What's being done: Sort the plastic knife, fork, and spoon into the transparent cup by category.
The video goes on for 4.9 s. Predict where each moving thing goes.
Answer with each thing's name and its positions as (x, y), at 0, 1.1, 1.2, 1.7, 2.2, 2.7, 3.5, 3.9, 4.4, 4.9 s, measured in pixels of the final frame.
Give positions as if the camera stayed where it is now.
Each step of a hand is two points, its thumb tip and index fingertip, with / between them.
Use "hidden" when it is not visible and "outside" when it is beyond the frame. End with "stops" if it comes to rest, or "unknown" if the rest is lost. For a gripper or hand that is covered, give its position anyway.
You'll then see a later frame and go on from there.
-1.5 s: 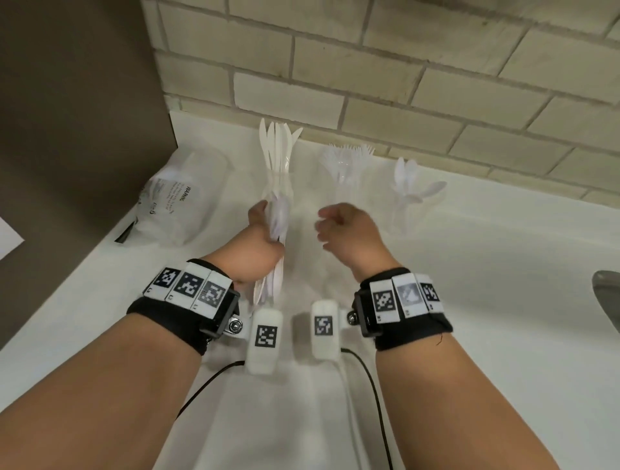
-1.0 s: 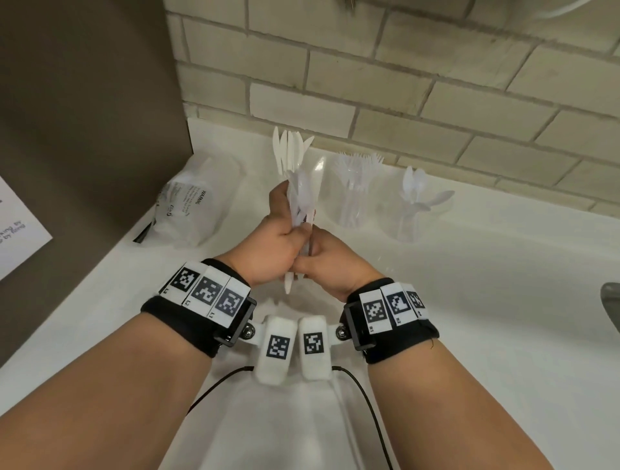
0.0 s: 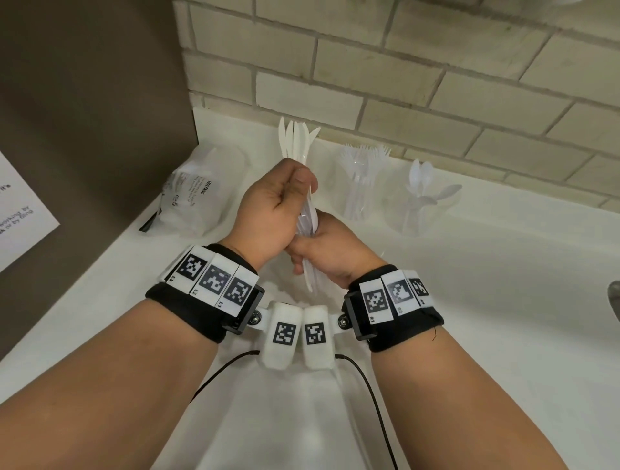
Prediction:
small bunch of mixed plastic cutlery: (306, 225) (332, 174) (328, 182) (271, 194) (281, 225) (285, 227) (287, 230) (251, 225) (239, 213) (263, 218)
pair of white plastic knives: hidden hidden hidden hidden hidden (355, 170) (339, 180) (367, 95) (316, 168) (316, 168)
left hand: (303, 170)/(314, 182) (270, 173)/(317, 189) (298, 184)/(321, 192) (291, 180)/(308, 199) (309, 214)/(309, 214) (300, 227)/(292, 233) (303, 232)/(300, 233) (273, 212)/(269, 227) (260, 187)/(267, 211) (286, 197)/(293, 205)
right hand: (278, 243)/(287, 240) (291, 181)/(292, 187) (281, 214)/(290, 213) (267, 238)/(284, 228) (292, 174)/(297, 175) (341, 127)/(342, 133) (317, 170)/(319, 178) (371, 87)/(361, 71) (299, 113)/(314, 110) (273, 181)/(290, 193)

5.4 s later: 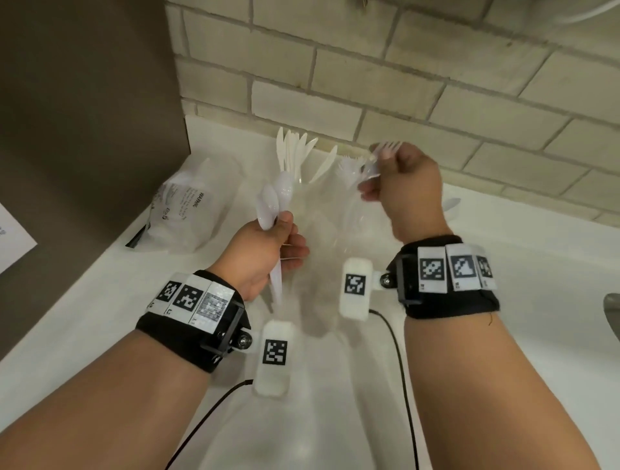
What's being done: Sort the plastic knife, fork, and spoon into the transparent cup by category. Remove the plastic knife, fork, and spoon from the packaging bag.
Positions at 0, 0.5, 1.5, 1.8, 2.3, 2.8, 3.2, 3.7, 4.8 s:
translucent zip packaging bag: (190, 204) (190, 204) (190, 204) (190, 204) (190, 204) (194, 194) (247, 234) (280, 293) (332, 269)
small bunch of mixed plastic cutlery: (275, 235) (298, 235) (384, 253) (383, 256) (447, 193) (425, 207) (425, 207) (425, 207) hidden
left hand: (289, 209)/(297, 230) (331, 243)/(310, 240) (367, 252)/(367, 268) (365, 260)/(361, 271) (234, 230)/(227, 193) (209, 246)/(213, 207) (227, 286)/(257, 249) (251, 250)/(258, 224) (379, 160)/(379, 169)
right hand: (386, 150)/(370, 152) (382, 174)/(394, 155) (377, 228)/(379, 218) (376, 227)/(380, 218) (450, 183)/(450, 164) (407, 194)/(427, 173) (330, 225)/(339, 211) (308, 284)/(316, 269) (361, 189)/(377, 192)

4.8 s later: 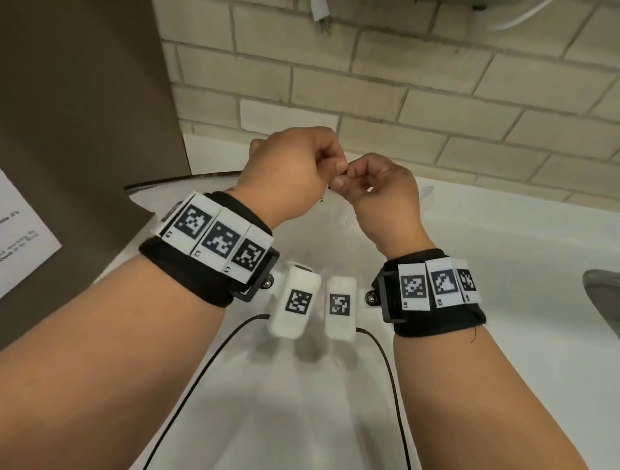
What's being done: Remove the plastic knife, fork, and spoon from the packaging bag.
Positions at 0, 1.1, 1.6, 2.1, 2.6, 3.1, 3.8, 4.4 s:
translucent zip packaging bag: (300, 237) (326, 231) (316, 223) (306, 242) (299, 278) (283, 296) (292, 291) (288, 303)
large bunch of mixed plastic cutlery: hidden hidden hidden hidden hidden (281, 282) (271, 291) (269, 299)
left hand: (340, 153)/(341, 160) (333, 187)/(321, 190) (291, 185)/(280, 189) (283, 234)/(273, 230) (286, 252)/(307, 244) (253, 274)/(271, 263) (241, 291)/(256, 277) (250, 321)/(252, 290)
right hand: (331, 179)/(342, 180) (346, 154)/(352, 189) (344, 166)/(371, 121) (341, 227)/(342, 198) (317, 249)/(306, 219) (294, 290)/(281, 246) (283, 291)/(280, 285) (270, 317)/(285, 293)

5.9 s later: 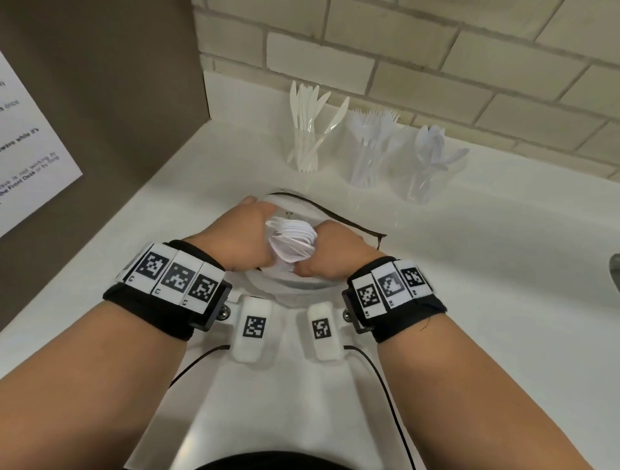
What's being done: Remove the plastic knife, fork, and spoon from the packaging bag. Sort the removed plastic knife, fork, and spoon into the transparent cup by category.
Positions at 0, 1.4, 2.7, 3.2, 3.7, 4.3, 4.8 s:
translucent zip packaging bag: (305, 262) (310, 234) stops
large bunch of mixed plastic cutlery: (291, 240) (407, 86) (322, 158) (305, 134) (286, 163) (285, 186) (284, 196)
bunch of white plastic knives: hidden hidden hidden hidden hidden (332, 172) (365, 125)
left hand: (270, 260)/(279, 235) (299, 130)/(298, 136) (311, 34)/(337, 41) (342, 139)/(339, 138) (307, 131)/(315, 167) (305, 158)/(326, 179) (314, 181)/(320, 187)
right hand: (290, 269)/(302, 257) (371, 82)/(373, 66) (283, 200)/(297, 190) (270, 215)/(268, 201) (328, 121)/(329, 140) (339, 136)/(334, 150) (337, 99)/(341, 120)

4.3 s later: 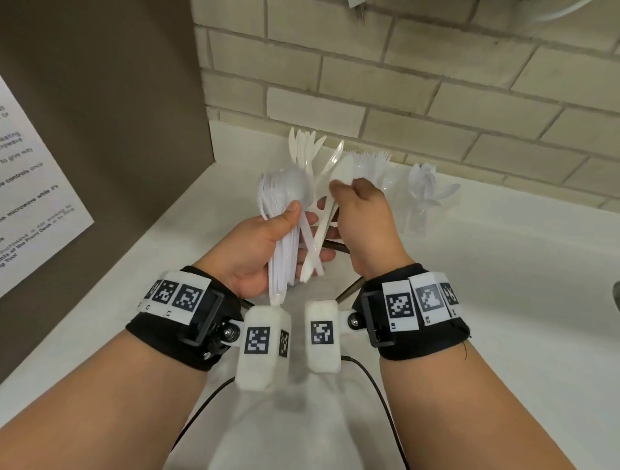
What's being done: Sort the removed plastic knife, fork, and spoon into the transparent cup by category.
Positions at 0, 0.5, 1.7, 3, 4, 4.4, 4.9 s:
large bunch of mixed plastic cutlery: (284, 231) (283, 240) (274, 246) (282, 244) (265, 233) (266, 229) (247, 217)
bunch of white plastic knives: (327, 215) (355, 174) (315, 192) (337, 182) (381, 132) (343, 158) (386, 117)
left hand: (302, 205)/(322, 223) (311, 225)/(317, 231) (302, 236)/(309, 234) (305, 253)/(296, 262) (286, 208)/(294, 218) (288, 206)/(302, 217) (271, 200)/(288, 208)
right hand: (334, 183)/(329, 195) (329, 153)/(334, 170) (284, 195)/(292, 207) (312, 168)/(312, 181) (375, 109)/(365, 104) (315, 154)/(315, 149) (350, 129)/(347, 131)

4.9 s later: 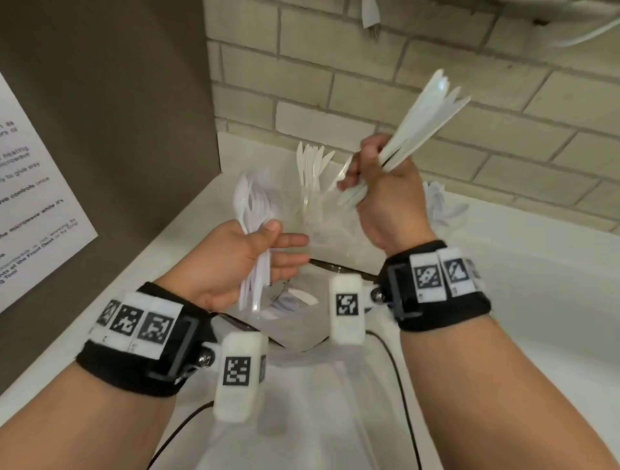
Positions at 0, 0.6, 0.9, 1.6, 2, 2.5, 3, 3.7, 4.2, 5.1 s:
large bunch of mixed plastic cutlery: (255, 237) (219, 221) (222, 225) (256, 238) (271, 263) (271, 264) (262, 257) (267, 254) (268, 252) (273, 259)
bunch of white plastic knives: (402, 143) (340, 125) (312, 170) stops
bunch of clear plastic forks: hidden hidden hidden hidden (336, 188) (333, 216) (385, 155) (324, 210) (333, 215) (328, 231)
left hand: (280, 221)/(296, 228) (243, 206)/(244, 225) (245, 211)/(245, 228) (282, 218)/(303, 235) (300, 256)/(321, 268) (301, 258)/(314, 279) (294, 246)/(297, 262) (288, 224)/(317, 250) (298, 221)/(299, 248) (303, 227)/(308, 256)
right hand: (363, 150)/(360, 153) (325, 134)/(324, 129) (312, 147)/(327, 141) (286, 171)/(284, 200) (348, 161)/(330, 164) (292, 208)/(292, 215) (381, 116)/(390, 102) (297, 199)/(297, 206) (284, 207)/(298, 202) (283, 216)/(291, 237)

